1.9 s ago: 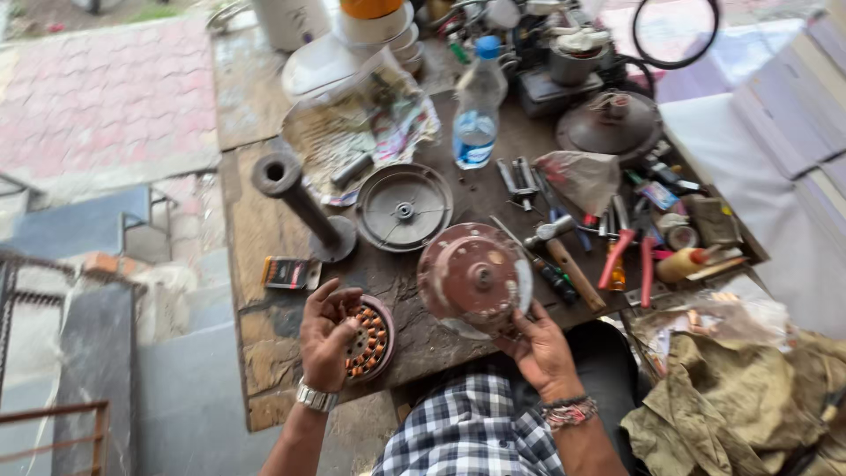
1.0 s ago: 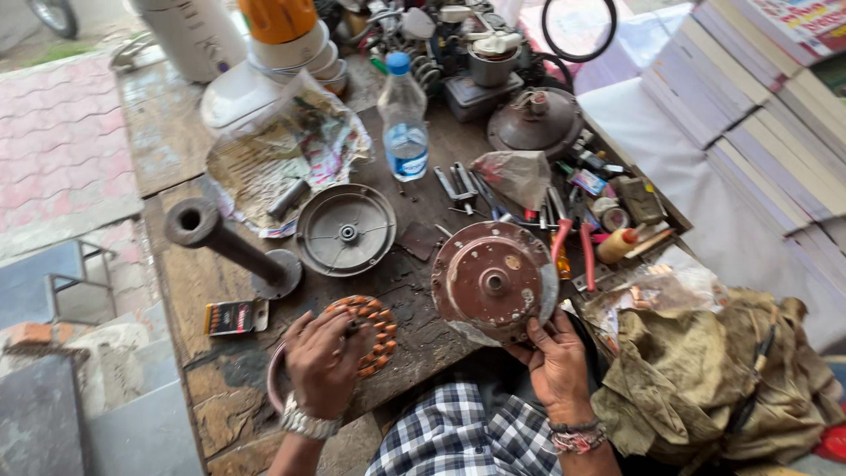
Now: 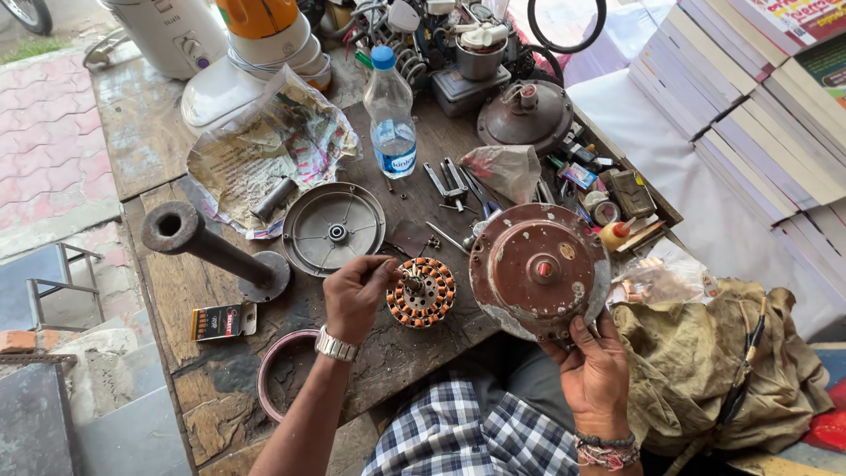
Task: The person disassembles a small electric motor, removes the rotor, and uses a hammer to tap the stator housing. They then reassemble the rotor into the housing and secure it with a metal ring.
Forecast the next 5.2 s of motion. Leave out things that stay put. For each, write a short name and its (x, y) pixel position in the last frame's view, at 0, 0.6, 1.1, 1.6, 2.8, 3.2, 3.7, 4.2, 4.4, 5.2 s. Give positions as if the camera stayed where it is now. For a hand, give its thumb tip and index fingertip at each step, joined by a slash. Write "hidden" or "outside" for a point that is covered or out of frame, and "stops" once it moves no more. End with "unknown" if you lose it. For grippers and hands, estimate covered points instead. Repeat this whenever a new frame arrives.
reddish-brown round motor cover: (539, 271) (550, 226) (522, 200) stops
short steel tube: (274, 200) (274, 200) (274, 200) (274, 200) (274, 200) (274, 200) (274, 200) (283, 189) (297, 200) (377, 262)
left hand: (389, 265)/(391, 258) (394, 329)/(383, 312) (407, 325)/(389, 301) (422, 286)/(407, 293) (440, 268)/(414, 280) (417, 272)/(416, 267) (332, 224)/(326, 218) (281, 187)/(269, 185) (287, 175)/(271, 173) (385, 268)/(377, 259)
right hand: (579, 322)/(583, 295) (571, 259)/(580, 234) (513, 285)/(512, 265) (484, 356)/(481, 346) (489, 350)/(485, 345) (497, 351)/(494, 343) (506, 344)/(503, 338) stops

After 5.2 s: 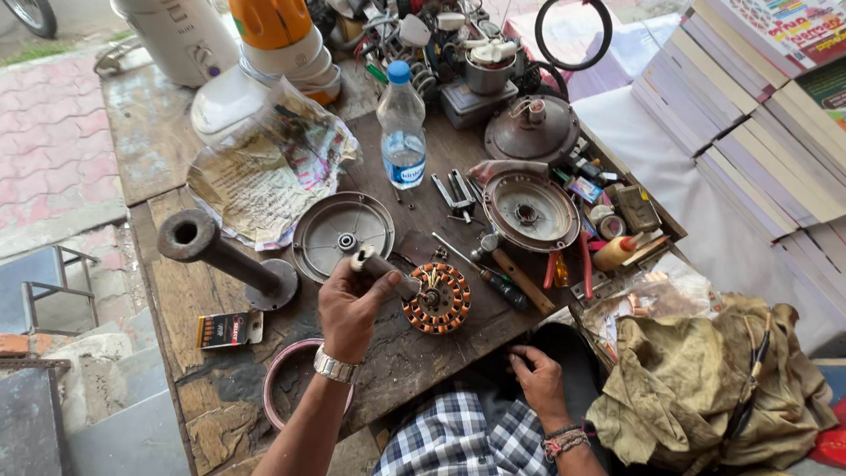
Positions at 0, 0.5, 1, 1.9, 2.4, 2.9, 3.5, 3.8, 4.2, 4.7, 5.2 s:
short steel tube: (386, 272) (427, 298) (430, 271) (438, 267) (445, 273) stops
wooden-handled hammer: (517, 276) (517, 276) (504, 262) (550, 270) (548, 261) (558, 261) (484, 292) (523, 261) (506, 272) (495, 283) (528, 286)
left hand: (393, 278)/(385, 269) (441, 308)/(429, 285) (446, 286)/(433, 266) (447, 283)/(438, 266) (453, 288)/(442, 270) (451, 289)/(441, 270) stops
right hand: (511, 355)/(509, 347) (521, 306)/(523, 281) (531, 288)/(515, 259) (569, 333)/(581, 269) (563, 343)/(569, 274) (575, 345)/(590, 272) (492, 325)/(504, 282) (551, 323)/(552, 277) (527, 322)/(528, 279) (526, 336)/(525, 280) (549, 344)/(555, 288)

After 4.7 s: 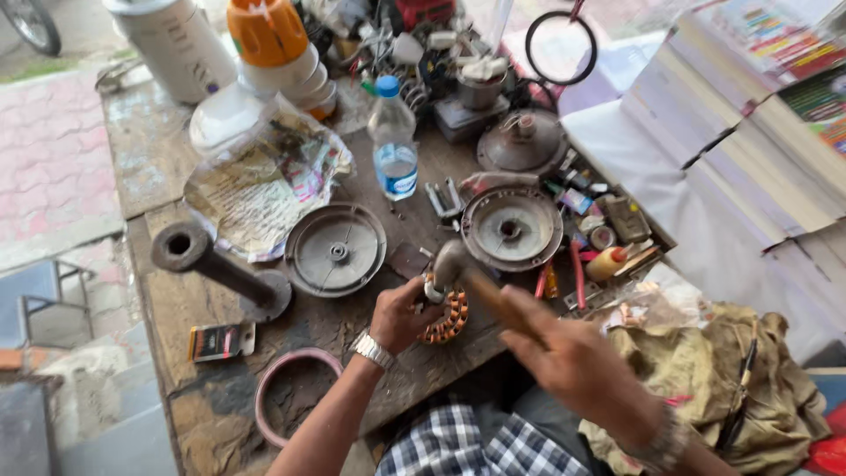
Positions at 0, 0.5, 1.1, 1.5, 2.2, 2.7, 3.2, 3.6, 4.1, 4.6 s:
short steel tube: (435, 288) (435, 288) (433, 288) (426, 293) (311, 290) (292, 333) (276, 343) stops
wooden-handled hammer: (486, 294) (517, 297) (566, 291) (497, 317) (473, 390) (419, 377) (428, 373) stops
left hand: (446, 307)/(437, 277) (444, 307)/(434, 283) (445, 304)/(433, 285) (440, 310)/(431, 288) (332, 308)/(322, 295) (298, 341)/(285, 322) (432, 325)/(406, 303) stops
right hand: (517, 346)/(517, 291) (540, 354)/(545, 298) (583, 362)/(600, 309) (519, 360)/(524, 309) (490, 429)/(489, 384) (452, 393)/(429, 380) (477, 403)/(471, 385) (481, 400)/(475, 380) (484, 396)/(480, 375) (486, 396)/(486, 372)

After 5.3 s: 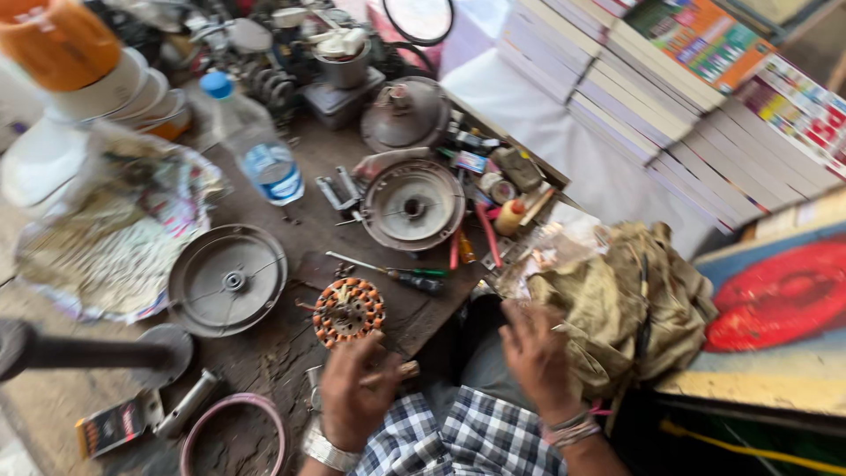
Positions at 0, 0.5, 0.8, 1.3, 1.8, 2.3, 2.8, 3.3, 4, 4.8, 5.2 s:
left hand: (396, 357)/(378, 331) (523, 383)/(499, 326) (580, 334)/(569, 331) (547, 339)/(537, 337) (476, 351)/(478, 348) (470, 345)/(467, 338) (496, 356)/(486, 330) (498, 335)/(498, 333) (495, 321)/(490, 330) (487, 333)/(488, 319) (499, 334)/(496, 332)
right hand: (502, 329)/(506, 299) (608, 308)/(615, 302) (600, 320)/(602, 316) (578, 323)/(585, 314) (562, 326)/(569, 321) (517, 393)/(504, 349) (510, 342)/(511, 337) (508, 338)/(511, 335) (495, 366)/(503, 372) (504, 337)/(505, 331) (505, 345)/(512, 337)

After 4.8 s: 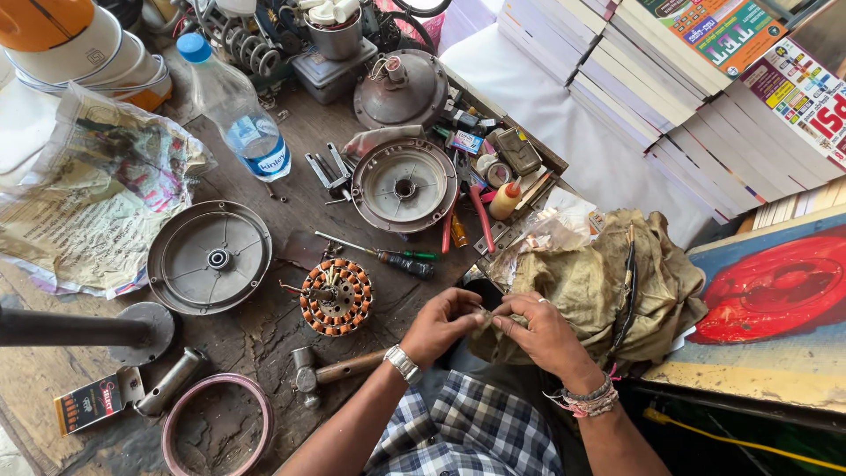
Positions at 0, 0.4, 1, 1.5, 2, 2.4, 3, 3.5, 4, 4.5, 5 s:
dirty khaki cloth: (598, 291) (601, 291) (603, 292) (602, 293) (599, 293) (601, 294) (604, 291) (602, 298) (599, 294) (597, 295) (581, 302)
small yellow oil bottle with red nozzle: (505, 200) (505, 200) (505, 200) (505, 200) (505, 200) (505, 200) (505, 200) (508, 199) (520, 210) (490, 204) (553, 169)
left hand: (477, 317)/(478, 304) (489, 319)/(486, 317) (471, 290)/(476, 295) (470, 287)/(479, 287) (482, 302)/(481, 303) (461, 327)/(453, 313) (461, 345)/(464, 330) (455, 338)/(456, 332) (445, 325)/(444, 323) stops
right hand: (494, 322)/(495, 316) (495, 330)/(502, 323) (486, 323)/(497, 321) (487, 310)/(491, 295) (485, 307)/(485, 295) (476, 339)/(467, 311) (486, 291)/(491, 285) (492, 206)/(519, 189) (506, 215)/(537, 193) (497, 218)/(507, 189) (535, 176)/(565, 156)

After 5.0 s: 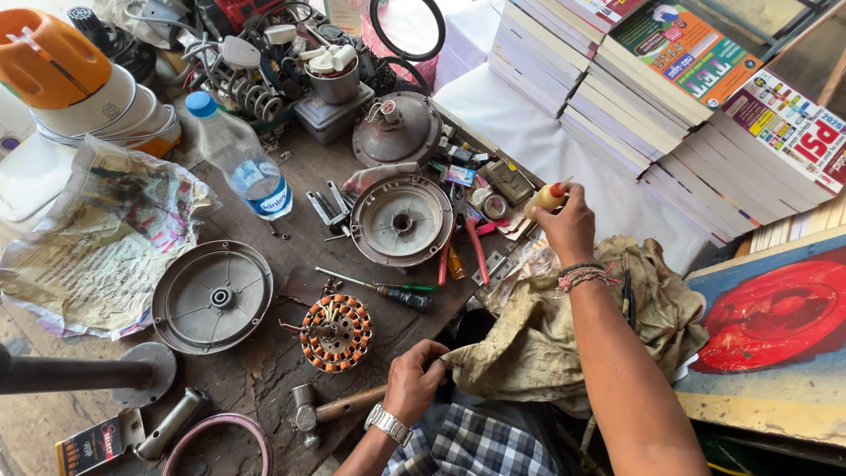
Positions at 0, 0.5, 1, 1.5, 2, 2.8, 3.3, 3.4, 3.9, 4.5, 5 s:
dirty khaki cloth: (582, 331) (589, 325) (597, 321) (600, 322) (598, 321) stops
small yellow oil bottle with red nozzle: (546, 200) (527, 204) stops
small pink cutter: hidden hidden hidden (495, 246) (498, 237) (495, 334) (444, 318) (451, 310) (482, 336) (503, 284) (502, 275)
left hand: (441, 359)/(446, 354) (441, 358)/(444, 353) (440, 332)/(443, 332) (447, 326)/(447, 327) (452, 337)/(450, 331) (455, 337)/(456, 334) (426, 326)/(423, 323) (426, 325)/(423, 322) (433, 328)/(430, 322) (440, 329)/(438, 319) (448, 327)/(446, 322)
right hand: (530, 205)/(558, 185) (526, 221)/(560, 188) (488, 232)/(485, 230) (500, 248)/(501, 233) (495, 242)/(496, 232) (490, 323)/(486, 320) (443, 322)/(447, 317) (449, 316)/(452, 312) (483, 345)/(483, 339) (502, 277)/(500, 272) (499, 265)/(497, 263)

